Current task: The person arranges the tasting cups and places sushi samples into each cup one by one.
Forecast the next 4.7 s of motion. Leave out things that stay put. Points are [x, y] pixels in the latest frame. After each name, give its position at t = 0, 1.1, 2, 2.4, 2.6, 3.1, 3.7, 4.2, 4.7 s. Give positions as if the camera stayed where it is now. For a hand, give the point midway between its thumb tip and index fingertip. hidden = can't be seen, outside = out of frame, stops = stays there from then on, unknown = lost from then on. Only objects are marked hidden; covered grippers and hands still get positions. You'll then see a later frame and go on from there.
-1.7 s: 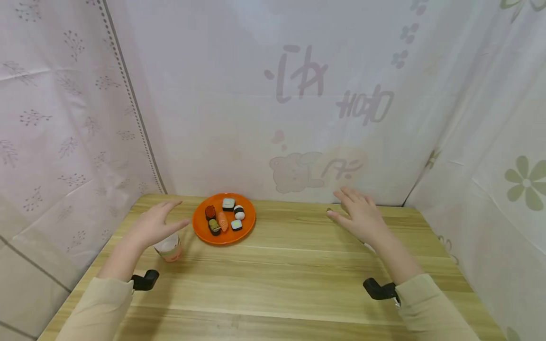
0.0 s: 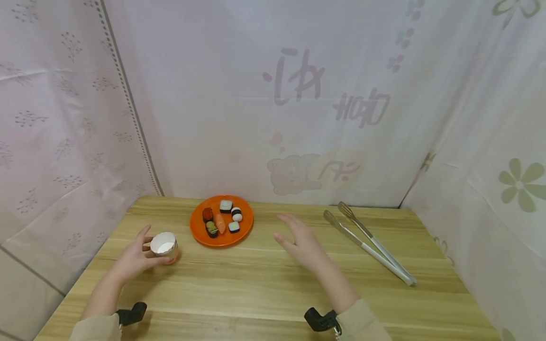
stack of paper tasting cups: [165, 247] [164, 247] [165, 248] [169, 246] [173, 245] [183, 247] [193, 248] [203, 250] [211, 253]
left hand: [169, 240] [171, 246] [178, 248] [182, 246] [186, 246] [196, 249] [207, 251] [217, 253] [227, 255]
right hand: [285, 225] [252, 234] [240, 240] [237, 241] [235, 243] [231, 245] [222, 249] [221, 251] [228, 258]

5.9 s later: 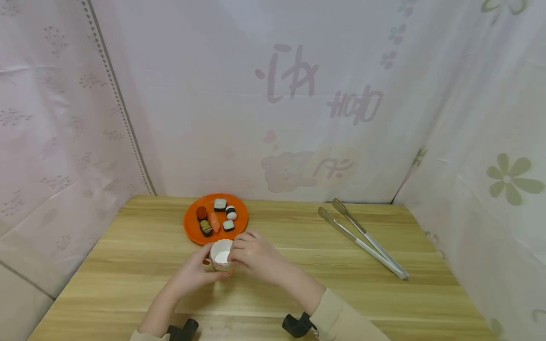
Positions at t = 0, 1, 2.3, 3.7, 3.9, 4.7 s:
white patterned paper cup: [223, 253] [227, 245] [255, 225] [264, 233] stops
right hand: [239, 262] [244, 253] [266, 233] [275, 238] stops

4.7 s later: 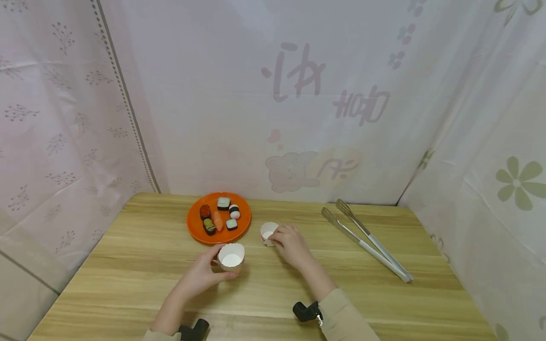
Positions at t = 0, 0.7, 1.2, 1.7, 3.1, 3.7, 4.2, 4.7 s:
stack of paper tasting cups: [231, 258] [242, 258] [245, 257] [245, 257] [245, 258] stops
left hand: [245, 260] [254, 261] [257, 259] [258, 258] [260, 259] stops
right hand: [280, 241] [278, 241] [274, 237] [270, 241] [259, 266] stops

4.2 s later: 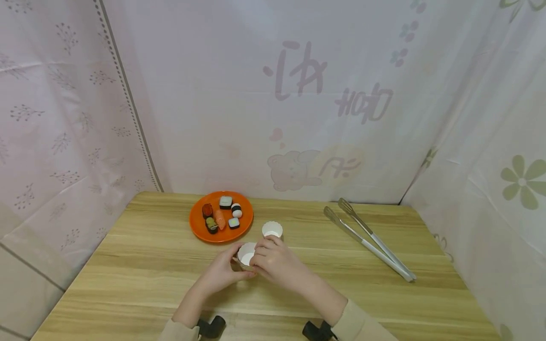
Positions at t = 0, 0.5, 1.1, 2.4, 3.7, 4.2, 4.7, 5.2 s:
orange paper cup: [247, 255] [248, 253] [249, 250] [270, 233] [297, 226] [300, 230] stops
right hand: [262, 268] [262, 266] [262, 261] [280, 244] [306, 234] [309, 236] stops

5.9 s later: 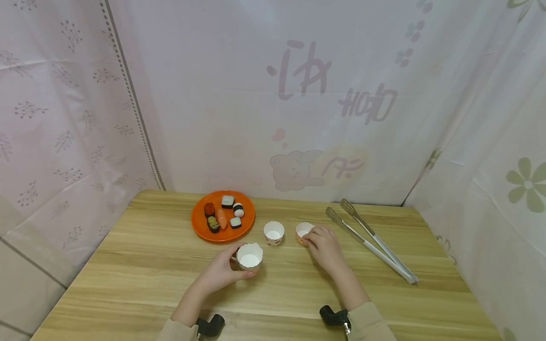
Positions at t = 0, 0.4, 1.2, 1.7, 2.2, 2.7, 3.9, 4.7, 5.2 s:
right hand: [313, 241] [313, 240] [312, 239] [306, 234] [299, 238] [287, 247] [267, 271] stops

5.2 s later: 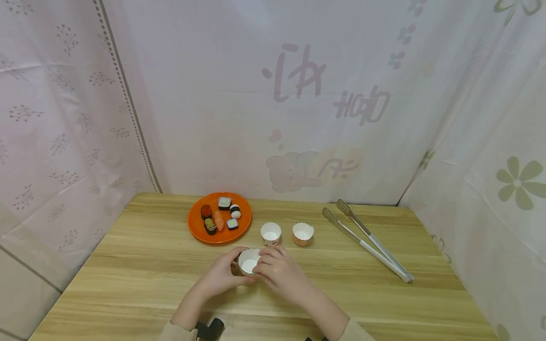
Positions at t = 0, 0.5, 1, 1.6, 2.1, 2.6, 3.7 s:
green paper cup: [250, 261] [250, 261] [250, 262] [251, 261] [252, 260] [254, 256] [268, 250]
right hand: [264, 275] [264, 276] [264, 276] [265, 274] [265, 271] [269, 268] [282, 260]

